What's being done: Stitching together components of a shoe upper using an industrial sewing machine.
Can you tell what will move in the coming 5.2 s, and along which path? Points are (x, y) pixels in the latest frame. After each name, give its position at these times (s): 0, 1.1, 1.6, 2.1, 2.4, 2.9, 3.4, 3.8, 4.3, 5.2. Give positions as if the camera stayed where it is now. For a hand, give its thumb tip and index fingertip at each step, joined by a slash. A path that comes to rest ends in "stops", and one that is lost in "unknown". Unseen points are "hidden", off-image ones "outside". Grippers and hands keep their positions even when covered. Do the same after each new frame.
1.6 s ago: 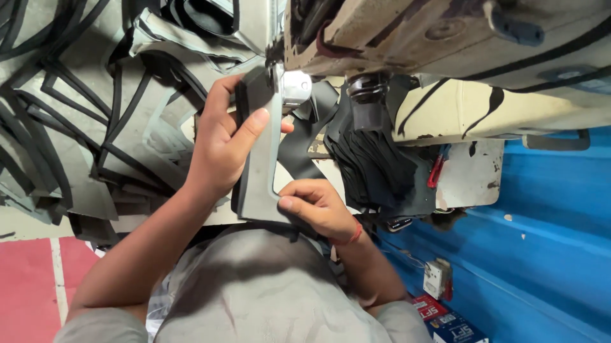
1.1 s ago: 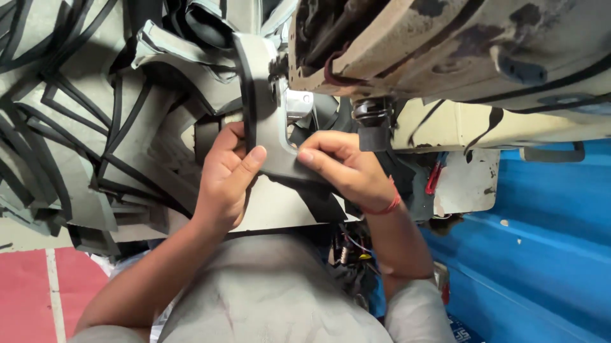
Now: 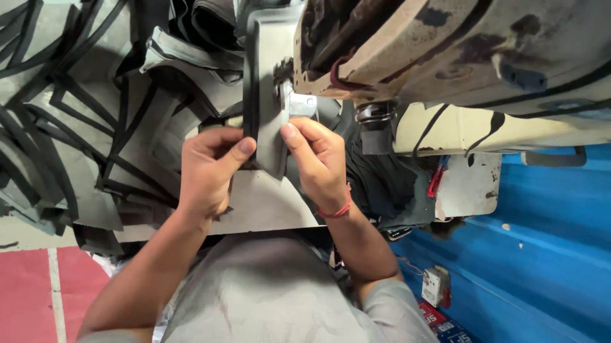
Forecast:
grey L-shaped shoe panel with black trim: (271, 95) (273, 40) hidden hidden hidden hidden hidden hidden hidden hidden
grey L-shaped shoe panel with black trim: (167, 138) (167, 138) (164, 149) (237, 160) (212, 155) (216, 158) (255, 197) (263, 183) (266, 183) (264, 197)
black L-shaped lining piece: hidden (291, 161) (271, 282) (215, 155) (202, 158) (206, 167) hidden hidden hidden hidden
left hand: (250, 144)/(251, 138) (261, 167)/(266, 174) (275, 299)/(268, 281) (225, 171)/(232, 160) (204, 163)/(238, 163) (227, 176)/(206, 138) (255, 152)/(263, 150) (272, 136)/(264, 109) (273, 133)/(266, 113) (264, 122)/(257, 101)
right hand: (286, 131)/(279, 136) (296, 175)/(295, 166) (174, 208)/(165, 171) (292, 199)/(272, 186) (267, 208)/(258, 189) (262, 190)/(260, 181) (282, 217)/(281, 218) (278, 220)/(277, 226) (277, 222)/(274, 227) (273, 218)/(271, 225)

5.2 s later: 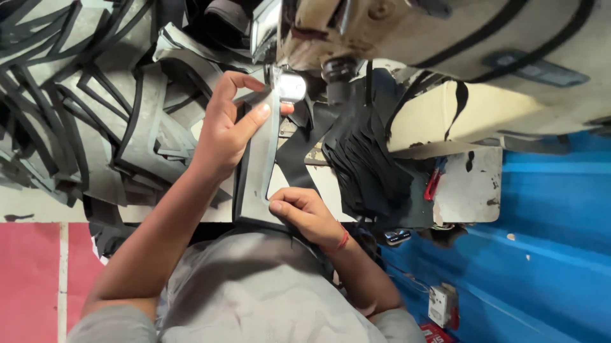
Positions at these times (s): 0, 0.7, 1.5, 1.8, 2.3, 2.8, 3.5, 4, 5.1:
grey L-shaped shoe panel with black trim: (258, 167) (243, 173) (253, 160) (258, 139) (263, 93) (269, 76) (267, 85) (262, 45) (211, 56)
black L-shaped lining piece: (292, 157) (292, 157) (292, 157) (292, 157) (292, 157) hidden hidden hidden (304, 147)
left hand: (266, 108)/(260, 88) (258, 108)/(260, 98) (267, 105)/(265, 84) (265, 154)/(276, 139) (272, 146)/(271, 134) (264, 73)/(261, 66) (264, 112)/(254, 117) (255, 99)/(255, 99) (265, 176)/(266, 169)
right hand: (274, 205)/(272, 213) (269, 208)/(268, 218) (275, 211)/(273, 218) (290, 196)/(285, 200) (307, 141)/(308, 149) (289, 116)/(284, 124) (287, 116)/(281, 115) (286, 114)/(280, 120) (316, 171)/(315, 159)

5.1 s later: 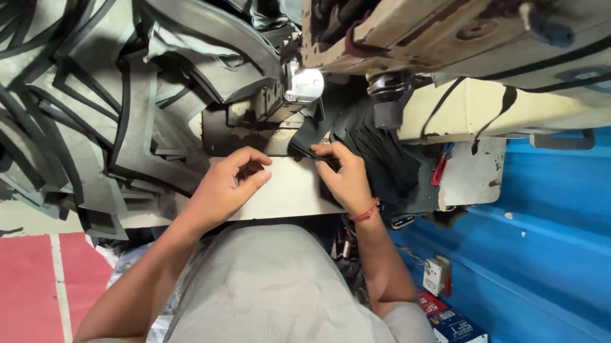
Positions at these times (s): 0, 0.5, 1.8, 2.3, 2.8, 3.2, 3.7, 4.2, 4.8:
grey L-shaped shoe panel with black trim: (136, 138) (136, 138) (242, 132) (241, 172) (269, 171) (267, 153) (275, 111) (277, 102) (281, 106)
black L-shaped lining piece: (307, 141) (268, 193) (225, 168) hidden hidden hidden hidden hidden hidden
left hand: (267, 174)/(267, 165) (257, 207)/(261, 188) (228, 175)/(245, 157) (217, 118)/(231, 121) (274, 122)/(270, 97) (264, 130)/(270, 103) (271, 146)/(273, 123) (267, 59)/(263, 54) (269, 79)/(259, 89)
right hand: (317, 165)/(316, 153) (272, 186)/(277, 183) (263, 201)/(269, 172) (275, 207)/(275, 214) (284, 215)/(281, 219) (286, 199)/(284, 206) (311, 145)/(311, 153) (290, 117)/(284, 123) (293, 121)/(286, 122)

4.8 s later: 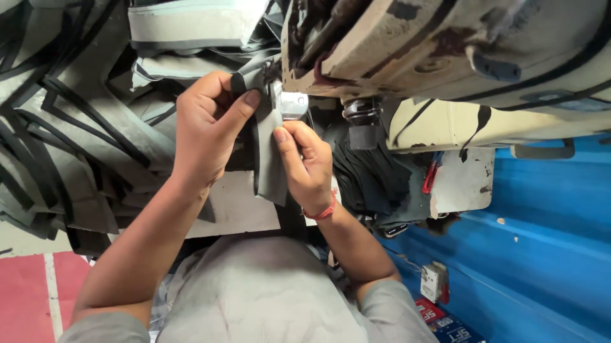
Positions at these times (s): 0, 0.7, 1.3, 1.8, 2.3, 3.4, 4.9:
grey L-shaped shoe panel with black trim: (267, 119) (279, 133) (279, 122) (279, 118) (274, 117) (251, 59) (232, 77)
left hand: (254, 95)/(245, 105) (259, 98)/(255, 93) (262, 121)/(253, 113) (271, 121)/(259, 113) (261, 98)/(254, 96) (243, 101)/(245, 104) (243, 138)/(242, 131)
right hand: (280, 134)/(273, 135) (511, 156)/(527, 143) (431, 152)/(425, 129) (301, 124)/(299, 134) (290, 130)/(286, 134) (276, 121)/(265, 135) (311, 88)/(313, 79)

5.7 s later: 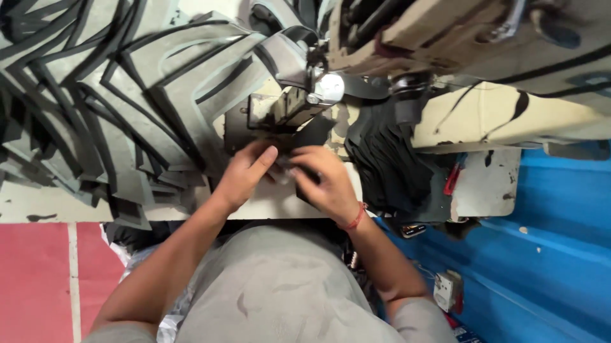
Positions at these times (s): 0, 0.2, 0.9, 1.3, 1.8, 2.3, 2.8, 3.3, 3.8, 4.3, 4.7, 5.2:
grey L-shaped shoe panel with black trim: hidden hidden (236, 133) (286, 135) (248, 130) (238, 138) (250, 132) (250, 147) (247, 167) (298, 172) (289, 165) (304, 121)
black L-shaped lining piece: (301, 157) (267, 196) (255, 199) (223, 173) (245, 178) (256, 221) (183, 183) (170, 181) hidden hidden hidden hidden
left hand: (273, 151)/(278, 148) (275, 195)/(284, 180) (272, 196)/(285, 195) (236, 159)/(246, 151) (255, 191)/(252, 179) (280, 211)/(290, 191) (222, 144)/(252, 142) (235, 161)/(253, 148) (234, 124)/(248, 113) (311, 135)/(304, 113) (307, 109)/(295, 87) (296, 164)/(296, 142)
right hand: (295, 171)/(296, 160) (258, 139)/(260, 134) (300, 193)/(292, 169) (340, 180)/(328, 161) (312, 166)/(302, 147) (305, 193)/(296, 172) (288, 199)/(280, 177) (277, 205)/(279, 176) (283, 206)/(283, 213) (307, 210)/(303, 213) (299, 207)/(296, 212) (333, 166)/(331, 175)

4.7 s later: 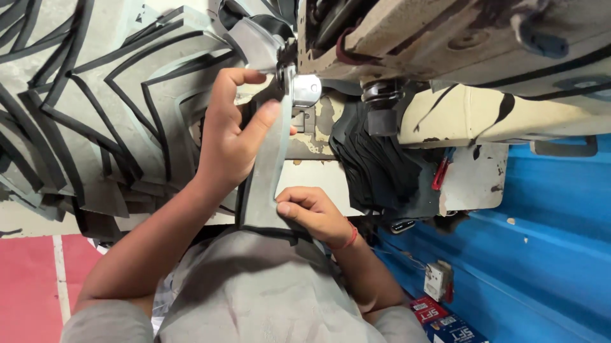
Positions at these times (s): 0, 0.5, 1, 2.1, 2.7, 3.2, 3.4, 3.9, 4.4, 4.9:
grey L-shaped shoe panel with black trim: (264, 167) (277, 120) (280, 93) (264, 46) (258, 48) stops
grey L-shaped shoe panel with black trim: hidden (213, 164) (213, 164) (213, 164) (213, 164) (213, 164) (213, 164) (213, 164) (207, 181) (215, 159)
black L-shaped lining piece: hidden hidden hidden hidden hidden (349, 125) (351, 121) (314, 193) (292, 289) (241, 157)
stack of black lining pieces: (372, 167) (372, 167) (372, 167) (372, 167) (353, 132) (338, 147) stops
left hand: (278, 108)/(265, 85) (272, 166)/(272, 142) (265, 90)/(254, 87) (249, 51)/(245, 45) (296, 182)/(300, 163) (280, 190)/(285, 174) (283, 193)/(288, 177) (292, 229)/(285, 189) (284, 303)/(274, 284) (218, 168)/(237, 160)
right hand: (281, 208)/(279, 214) (311, 165)/(310, 175) (299, 116)/(295, 125) (284, 124)/(267, 126) (342, 143)/(372, 116) (342, 155)/(349, 139) (357, 144)/(357, 136) (314, 195)/(313, 196) (267, 227)/(254, 211) (266, 217)/(254, 197)

